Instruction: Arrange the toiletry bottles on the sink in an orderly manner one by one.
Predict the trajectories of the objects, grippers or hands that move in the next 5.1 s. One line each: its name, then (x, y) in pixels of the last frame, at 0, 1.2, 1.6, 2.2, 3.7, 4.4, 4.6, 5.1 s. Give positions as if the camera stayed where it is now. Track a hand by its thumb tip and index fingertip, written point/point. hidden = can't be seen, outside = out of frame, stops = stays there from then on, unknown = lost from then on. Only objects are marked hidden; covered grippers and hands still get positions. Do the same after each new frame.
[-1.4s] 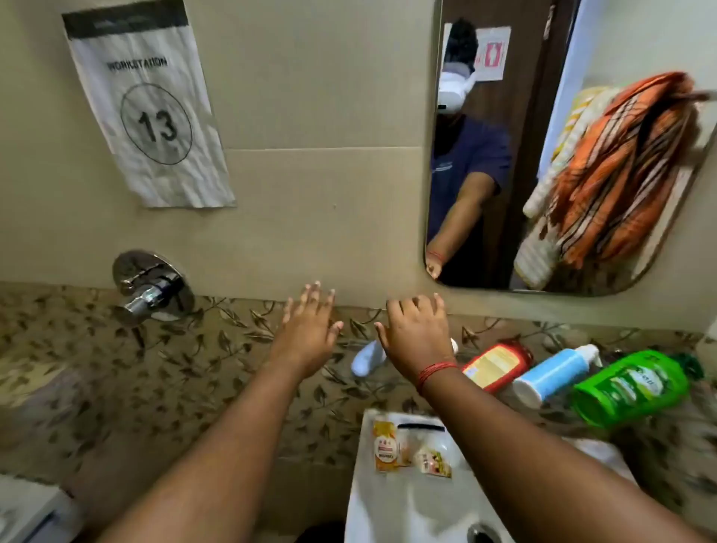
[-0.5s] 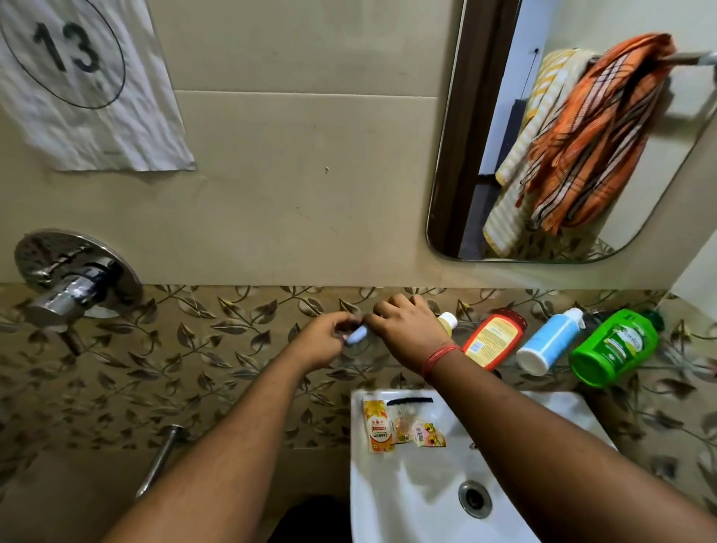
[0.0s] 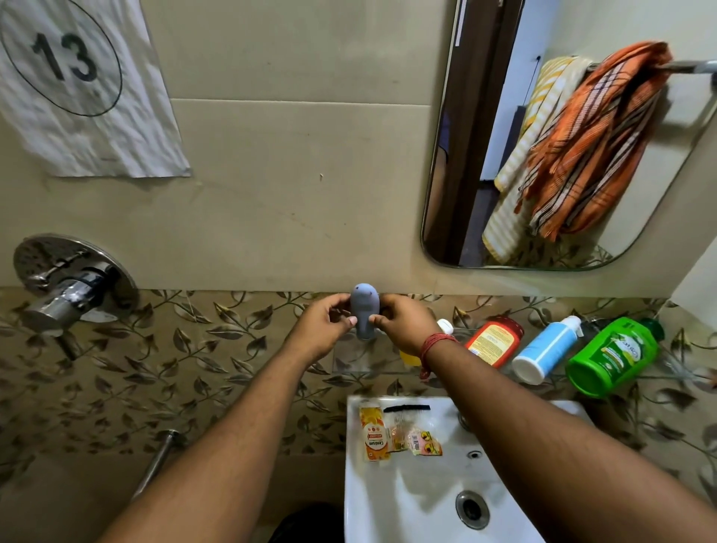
small lavender-blue squeeze bottle: (364, 307) (361, 321) stops
small yellow squeeze bottle: (417, 354) (417, 354) (417, 354) (429, 347) (416, 322) stops
left hand: (352, 318)/(355, 297) (352, 332)/(355, 312) (307, 305)/(309, 297) (419, 362)/(418, 327) (401, 338)/(394, 311) (413, 342)/(402, 310) (414, 344)/(401, 309) (449, 372)/(444, 339)
right hand: (371, 315)/(368, 308) (370, 332)/(366, 312) (403, 316)/(397, 299) (438, 350)/(414, 326) (415, 327)/(410, 305) (422, 327)/(417, 303) (422, 328)/(417, 303) (488, 347)/(466, 314)

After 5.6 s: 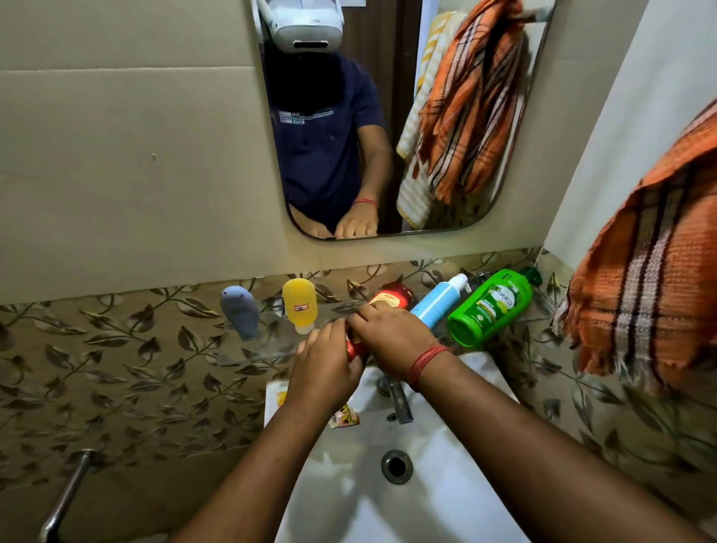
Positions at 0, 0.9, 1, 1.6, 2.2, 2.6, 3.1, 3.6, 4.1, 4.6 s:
red shampoo bottle: (381, 312) (357, 305) (356, 302) (364, 278) stops
left hand: (363, 347)/(351, 321) (349, 335)/(350, 314) (349, 339)/(343, 308) (357, 307)/(358, 278) (360, 299)/(358, 278) (355, 298)/(351, 272) (359, 299)/(355, 275) (359, 305)/(349, 282) (360, 323)/(357, 305) (425, 313)/(415, 298)
right hand: (373, 347)/(354, 322) (363, 326)/(342, 296) (382, 316)/(371, 273) (368, 298)/(370, 268) (368, 294)/(366, 271) (367, 298)/(367, 273) (372, 299)/(370, 275) (368, 295)/(374, 268) (423, 301)/(429, 273) (420, 334)/(425, 330)

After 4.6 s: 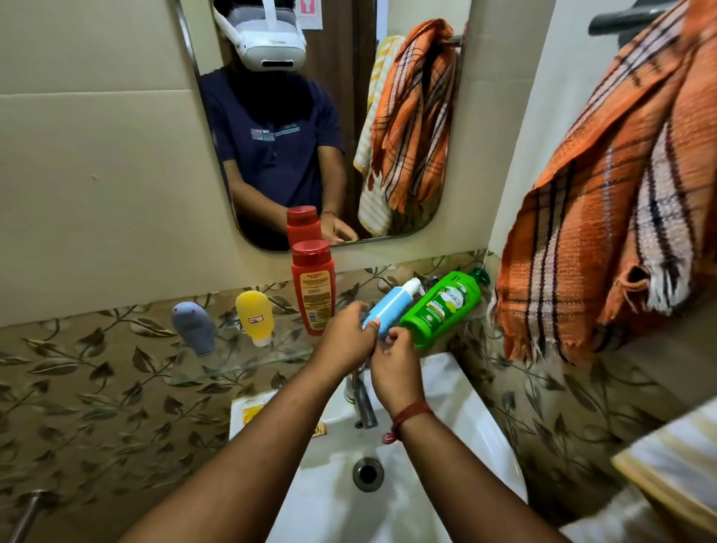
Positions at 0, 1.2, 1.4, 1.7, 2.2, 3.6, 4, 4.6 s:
light blue bottle with white pump: (389, 309) (385, 277) (382, 275) (379, 278) (381, 278) (379, 284) stops
green pump bottle: (443, 308) (443, 308) (443, 308) (443, 308) (443, 308) (444, 302) (445, 273) (442, 256)
left hand: (377, 317)/(368, 304) (382, 306)/(372, 275) (382, 304)/(375, 280) (377, 303)/(370, 284) (379, 303)/(371, 282) (442, 326)/(427, 304) (440, 325)/(427, 289) (433, 307)/(425, 270)
right hand: (374, 338)/(378, 334) (383, 300)/(389, 277) stops

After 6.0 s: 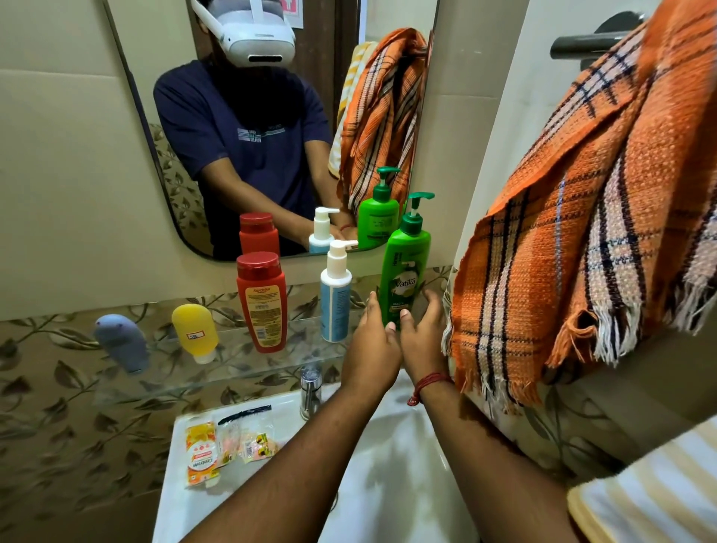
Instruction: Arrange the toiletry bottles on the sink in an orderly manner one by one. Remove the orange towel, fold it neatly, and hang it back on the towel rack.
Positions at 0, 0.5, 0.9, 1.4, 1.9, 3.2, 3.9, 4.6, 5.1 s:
green pump bottle: (403, 272) (393, 319) stops
orange plaid towel: (588, 213) (588, 213) (588, 213) (588, 213) (588, 213) (556, 210) (396, 178) (111, 344) (146, 472)
left hand: (391, 321)/(370, 285) (334, 418)/(333, 376) (302, 466)/(297, 416) (323, 474)/(300, 417) (334, 452)/(318, 383) (616, 126)/(606, 144) (262, 220)/(314, 157) outside outside
right hand: (403, 314)/(422, 295) (366, 375)/(394, 342) (335, 425)/(366, 384) (353, 460)/(382, 404) (359, 442)/(401, 380) (569, 213)/(594, 135) (366, 77)/(397, 86) unknown

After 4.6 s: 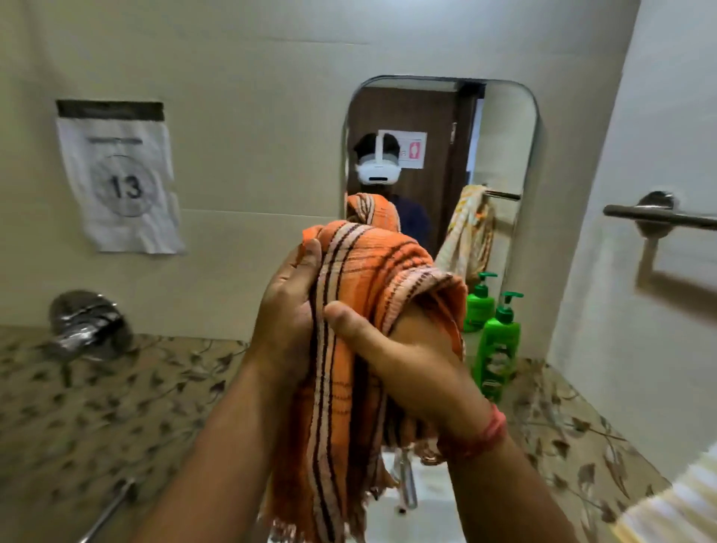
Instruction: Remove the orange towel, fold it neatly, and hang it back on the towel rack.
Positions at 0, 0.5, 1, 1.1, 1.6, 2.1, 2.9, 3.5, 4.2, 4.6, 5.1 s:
orange plaid towel: (353, 336) (336, 415) (290, 437) (308, 451) (402, 367) (422, 394) (382, 408) (317, 391) (365, 396) (378, 421) (350, 433)
left hand: (316, 241)/(344, 235) (280, 270)/(297, 281) (327, 251)/(339, 269) (352, 247)/(366, 263) (350, 344)/(357, 346) (291, 352)/(283, 353) (279, 229)/(289, 255) (166, 101)/(175, 83) (311, 196)/(312, 215) (338, 181)/(322, 149) (360, 247)/(367, 259)
right hand: (328, 312)/(333, 275) (371, 320)/(348, 347) (394, 281)/(362, 315) (329, 261)/(336, 243) (458, 197)/(454, 206) (553, 153)/(551, 160) (385, 249)/(377, 255) (373, 256)/(377, 273) (371, 256)/(388, 252) (366, 241)/(374, 239) (364, 277)/(378, 270)

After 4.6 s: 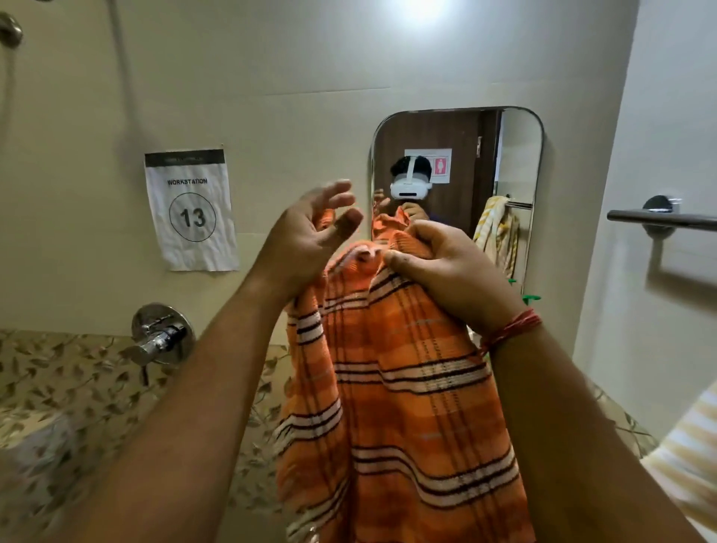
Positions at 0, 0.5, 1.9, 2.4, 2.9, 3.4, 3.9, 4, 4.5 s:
orange plaid towel: (398, 392) (376, 402) (377, 395) (374, 396) (390, 394) (387, 389) (394, 386) (394, 386) (387, 392)
left hand: (360, 209)/(349, 184) (379, 256)/(385, 265) (380, 250)/(393, 268) (388, 243)/(387, 246) (379, 254)/(394, 255) (357, 253)/(363, 225) (348, 258)/(347, 262) (352, 263)/(352, 258) (351, 261)/(345, 265)
right hand: (383, 251)/(390, 249) (382, 277)/(393, 272) (383, 250)/(387, 252) (406, 254)/(400, 253) (380, 252)/(388, 275) (412, 267)/(416, 283) (434, 310)/(433, 303) (430, 308)/(439, 296) (430, 287)/(427, 299)

